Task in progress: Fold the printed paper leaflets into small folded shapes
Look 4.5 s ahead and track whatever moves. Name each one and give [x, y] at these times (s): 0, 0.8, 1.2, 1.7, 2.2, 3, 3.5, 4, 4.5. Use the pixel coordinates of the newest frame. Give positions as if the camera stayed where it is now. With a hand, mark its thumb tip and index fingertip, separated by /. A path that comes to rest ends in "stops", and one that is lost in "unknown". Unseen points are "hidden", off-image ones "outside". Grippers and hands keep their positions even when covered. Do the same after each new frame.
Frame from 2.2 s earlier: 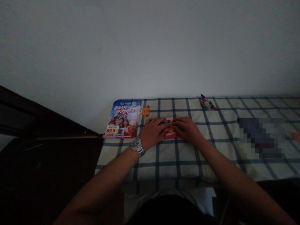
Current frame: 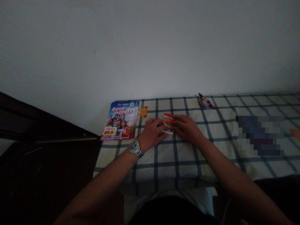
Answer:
left hand: [167, 135]/[168, 129] [168, 134]/[167, 130] [168, 133]/[168, 129] [167, 129]/[169, 126] [164, 129]/[170, 124] [157, 124]/[162, 119] [164, 130]/[165, 123] stops
right hand: [173, 128]/[170, 123] [174, 131]/[171, 125] [175, 129]/[173, 126] [175, 129]/[175, 127] [174, 132]/[172, 129] [174, 131]/[174, 129] [174, 131]/[174, 129] [174, 135]/[172, 127] [175, 132]/[173, 130]

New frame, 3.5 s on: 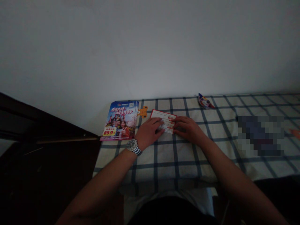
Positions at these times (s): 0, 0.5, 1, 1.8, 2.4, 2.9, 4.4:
left hand: [164, 130]/[165, 124] [165, 131]/[165, 124] [165, 131]/[166, 124] [168, 135]/[168, 131] [168, 138]/[169, 134] [168, 140]/[170, 136] [168, 141]/[173, 133]
right hand: [174, 131]/[174, 130] [174, 135]/[171, 127] [175, 132]/[173, 131] [179, 126]/[177, 125] [179, 124]/[177, 124] [175, 122]/[176, 123] [171, 121]/[173, 120]

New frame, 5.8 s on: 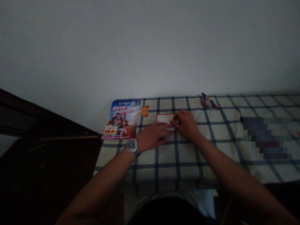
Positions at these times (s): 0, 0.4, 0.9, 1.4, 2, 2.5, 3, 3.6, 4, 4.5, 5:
right hand: [172, 121]/[174, 120] [172, 121]/[175, 120] [172, 121]/[175, 120] [172, 121]/[174, 120] [172, 121]/[174, 119] [172, 121]/[174, 120] [172, 121]/[174, 120] [174, 122]/[174, 121] [174, 127]/[174, 126] stops

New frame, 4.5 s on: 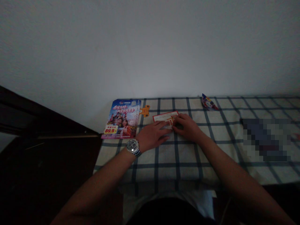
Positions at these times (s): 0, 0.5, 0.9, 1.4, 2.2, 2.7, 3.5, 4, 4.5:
right hand: [174, 127]/[174, 126] [173, 128]/[174, 127] [174, 128]/[174, 128] [174, 128]/[174, 128] [174, 127]/[175, 128] [174, 127]/[174, 127] [177, 121]/[178, 121] [180, 115]/[181, 116] [179, 117]/[180, 116]

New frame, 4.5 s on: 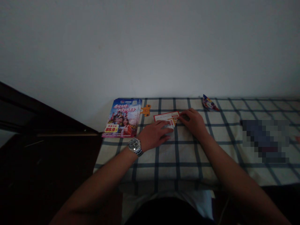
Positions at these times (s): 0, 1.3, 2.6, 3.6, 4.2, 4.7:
left hand: [169, 137]/[173, 131] [170, 139]/[174, 129] [170, 138]/[174, 126] [168, 136]/[172, 131] [168, 132]/[171, 129] [166, 127]/[167, 122]
right hand: [180, 117]/[181, 116] [181, 115]/[181, 116] [179, 118]/[178, 117] [175, 125]/[172, 121] [174, 126]/[170, 124] [172, 130]/[168, 127]

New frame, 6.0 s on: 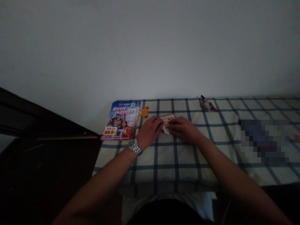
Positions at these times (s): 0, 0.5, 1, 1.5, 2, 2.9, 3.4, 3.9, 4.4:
left hand: [162, 126]/[164, 125] [161, 126]/[163, 124] [161, 126]/[163, 124] [162, 125]/[163, 124] [163, 125]/[163, 125] [167, 132]/[169, 126] [168, 135]/[172, 126] stops
right hand: [170, 132]/[167, 129] [170, 132]/[167, 129] [170, 132]/[167, 130] [170, 132]/[167, 129] [170, 133]/[165, 129] [174, 126]/[170, 121] stops

